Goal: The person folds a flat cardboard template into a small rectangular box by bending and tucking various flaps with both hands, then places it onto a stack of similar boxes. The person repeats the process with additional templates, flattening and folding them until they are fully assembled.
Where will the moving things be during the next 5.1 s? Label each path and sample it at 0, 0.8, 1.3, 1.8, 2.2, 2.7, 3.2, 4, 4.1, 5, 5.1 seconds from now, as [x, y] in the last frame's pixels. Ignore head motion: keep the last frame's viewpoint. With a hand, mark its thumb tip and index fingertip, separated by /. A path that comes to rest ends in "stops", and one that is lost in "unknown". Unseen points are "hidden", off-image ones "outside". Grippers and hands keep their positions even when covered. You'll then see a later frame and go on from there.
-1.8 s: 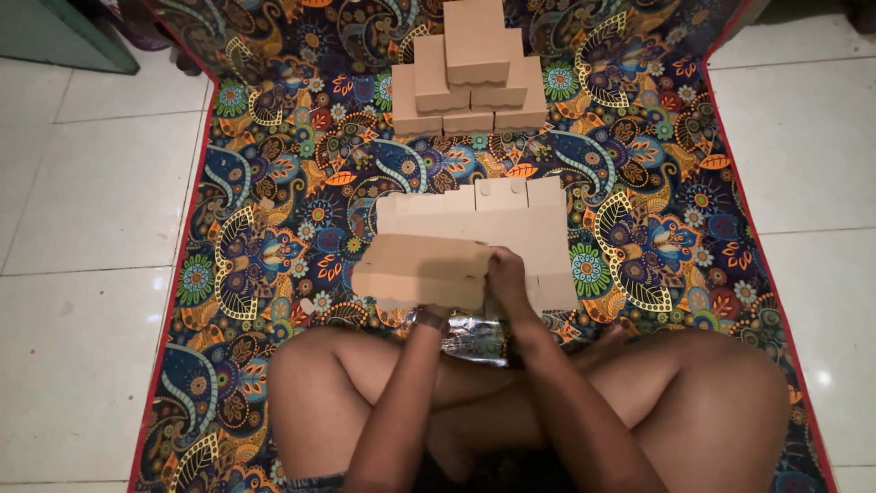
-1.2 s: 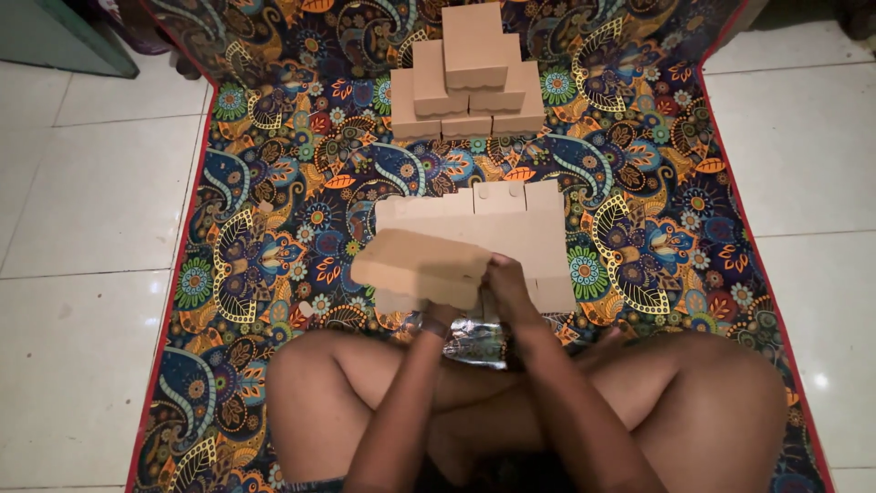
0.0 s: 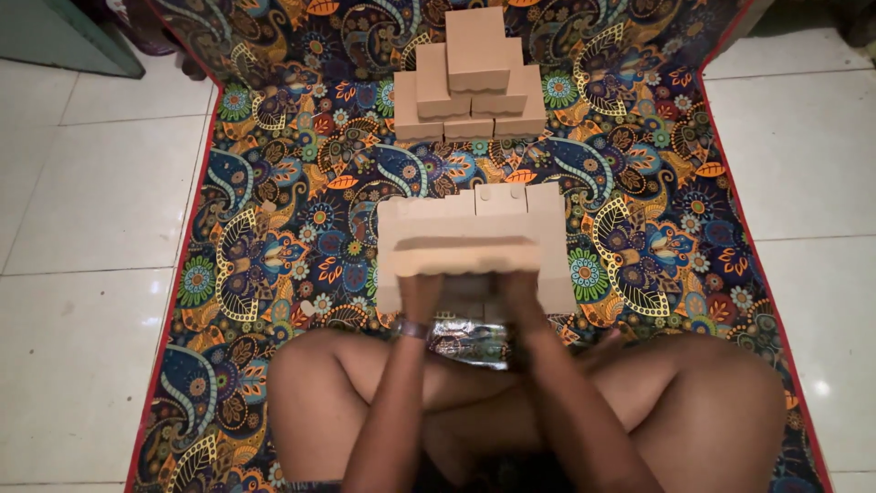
brown folding cardboard box: [465, 260] [473, 245] [474, 233] [476, 230] [475, 230] [485, 231] [502, 248] [447, 254] [454, 252] [424, 239] [424, 239]
left hand: [444, 266]/[434, 254] [456, 254]/[461, 236] [453, 250]/[450, 238] [465, 250]/[453, 242] [468, 258]/[456, 242] [463, 254]/[459, 241] [465, 258]/[453, 231] [406, 239]/[387, 236] [441, 250]/[438, 252] [458, 252]/[464, 249] [457, 250]/[463, 245]
right hand: [481, 262]/[491, 252] [479, 236]/[486, 247] [467, 241]/[464, 243] [464, 245]/[466, 248] [463, 245]/[465, 248] [468, 248]/[472, 244] [465, 250]/[468, 259] [499, 239]/[498, 230] [498, 236]/[496, 228] [469, 245]/[470, 245] [467, 247]/[470, 245]

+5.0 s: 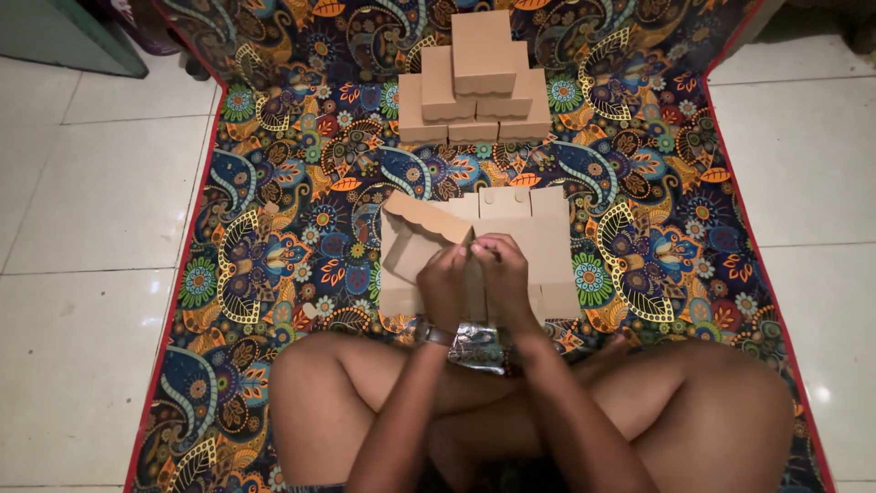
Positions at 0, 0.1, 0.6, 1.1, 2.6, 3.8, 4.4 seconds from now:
brown folding cardboard box: [428, 238] [428, 238] [428, 237] [429, 237] [427, 238] [424, 235] [467, 242]
left hand: [462, 251]/[468, 248] [462, 249]/[467, 244] [464, 251]/[463, 246] [464, 250]/[466, 248] [462, 249]/[463, 247] [482, 263]/[470, 235] [437, 258]/[416, 220]
right hand: [473, 244]/[474, 244] [472, 246]/[475, 244] [471, 247]/[473, 244] [470, 248]/[472, 246] [467, 252]/[467, 249] [464, 262]/[465, 242] [515, 229]/[507, 197]

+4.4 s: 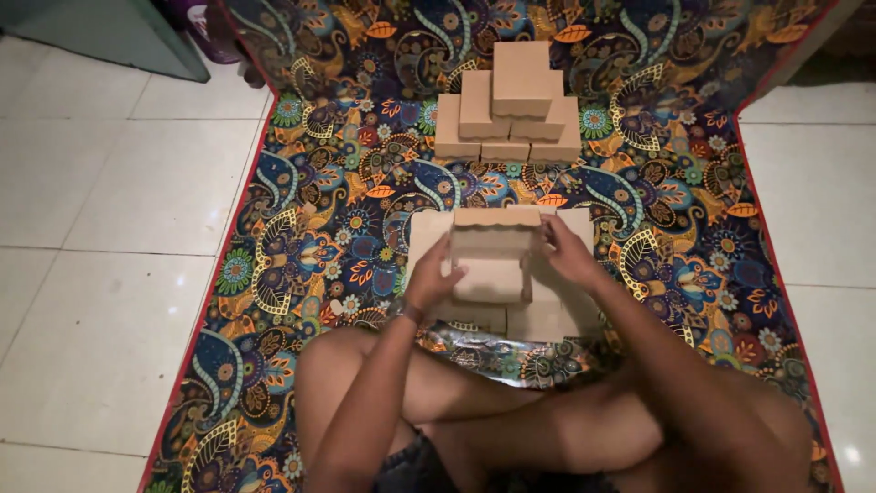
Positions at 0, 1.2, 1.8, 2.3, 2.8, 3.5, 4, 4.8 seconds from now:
brown folding cardboard box: [493, 256] [490, 268] [490, 269] [485, 261] [475, 254] [488, 233] [480, 234] [471, 229]
left hand: [463, 270]/[445, 232] [448, 290]/[466, 252] [463, 296]/[466, 254] [459, 279]/[449, 242] [473, 278]/[456, 273] [489, 277]/[491, 263] [496, 275]/[484, 252] [451, 242]/[439, 229]
right hand: [541, 247]/[536, 217] [526, 304]/[512, 267] [527, 302]/[517, 268] [521, 302]/[514, 266] [499, 295]/[503, 261] [495, 269]/[508, 242] [497, 274]/[510, 245] [493, 251]/[506, 230]

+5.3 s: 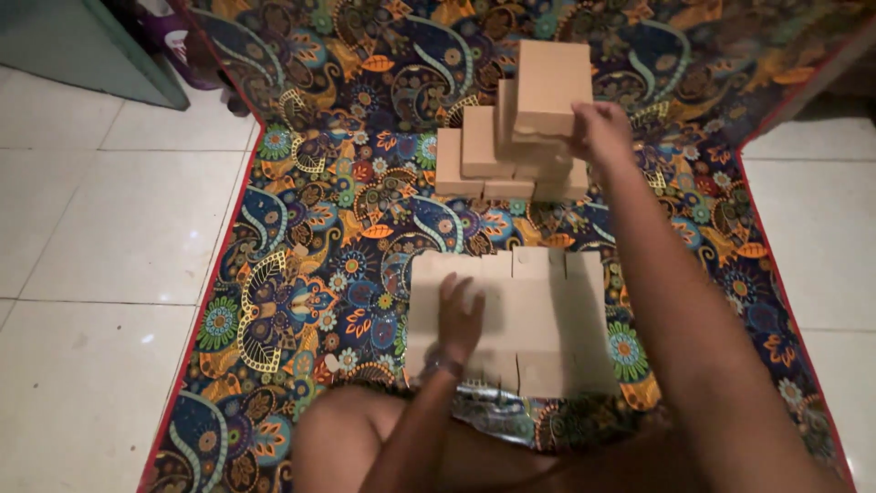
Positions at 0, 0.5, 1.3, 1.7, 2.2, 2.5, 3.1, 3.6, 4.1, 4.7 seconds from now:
brown folding cardboard box: [552, 89] [539, 94] [536, 88] [530, 94] stops
brown cardboard box template: [506, 318] [506, 318] [506, 318] [506, 318] [506, 318] [506, 318] [500, 324] [505, 309] [542, 297] [526, 305]
left hand: [481, 294]/[470, 281] [487, 292]/[476, 282] [485, 296]/[476, 285] [509, 373]/[503, 349] [488, 380]/[487, 355] [486, 380]/[485, 355] [489, 371]/[486, 351] [493, 339]/[493, 336] [530, 371]/[503, 321] [474, 334]/[471, 326]
right hand: [571, 106]/[582, 108] [562, 109]/[564, 115] [570, 102]/[582, 106] [552, 253]/[566, 244] [532, 392]/[531, 376] [543, 389]/[541, 385] [535, 379]/[542, 364] [548, 389]/[532, 338] [586, 311]/[579, 297] [567, 324]/[589, 310]

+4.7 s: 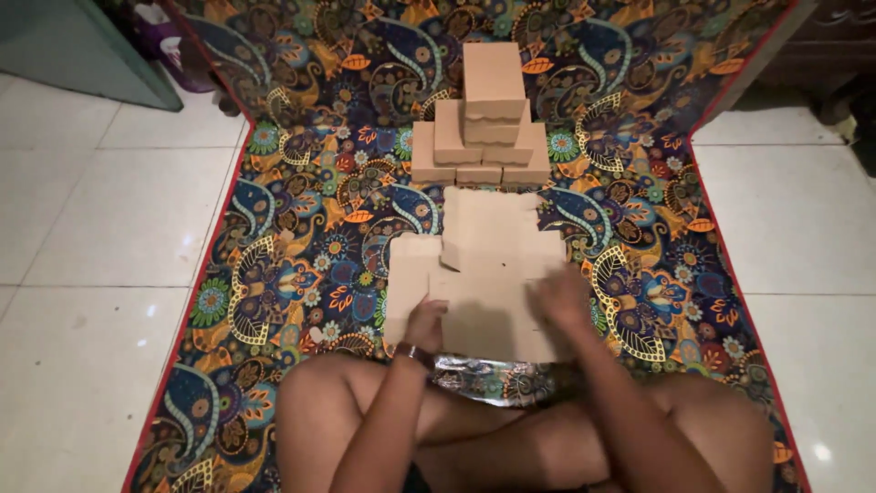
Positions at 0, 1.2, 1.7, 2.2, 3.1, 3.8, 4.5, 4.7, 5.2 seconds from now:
brown cardboard box template: [495, 274] [470, 268] [475, 272] [476, 289] [484, 306] [478, 318] stops
left hand: [448, 300]/[445, 294] [485, 307]/[471, 280] [446, 292]/[433, 277] [459, 297]/[442, 270] [448, 291]/[435, 281] [465, 298]/[460, 284] [455, 269]/[433, 243] [457, 267]/[444, 236] [474, 256]/[462, 250]
right hand: [532, 287]/[552, 275] [483, 333]/[481, 301] [508, 280]/[505, 274] [491, 300]/[506, 273] [512, 281]/[529, 281] [498, 312]/[498, 287] [507, 280]/[492, 266] [507, 280]/[500, 258] [488, 262]/[508, 251]

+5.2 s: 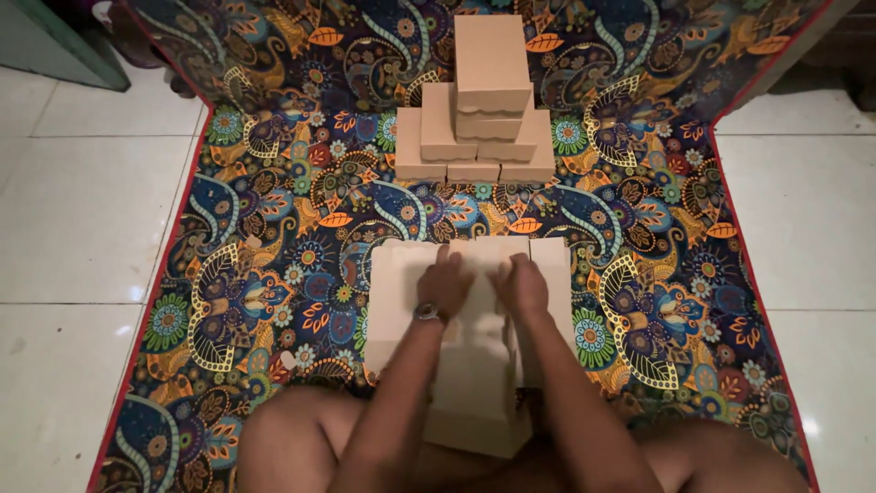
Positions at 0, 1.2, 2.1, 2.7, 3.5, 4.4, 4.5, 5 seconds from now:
brown cardboard box template: [478, 342] [483, 349] [477, 269] [461, 298] [458, 287] [453, 304] [451, 304] [469, 288]
left hand: [473, 271]/[460, 261] [428, 265]/[435, 259] [482, 288]/[464, 258] [482, 342]/[472, 302] [440, 287]/[445, 267] [426, 344]/[425, 305] [441, 343]/[428, 308] [454, 323]/[444, 289]
right hand: [489, 279]/[512, 264] [517, 257]/[507, 255] [562, 266]/[557, 265] [532, 306]/[524, 297] [475, 310]/[476, 289] [455, 360]/[459, 306] [471, 333]/[468, 302] [553, 307]/[553, 312]

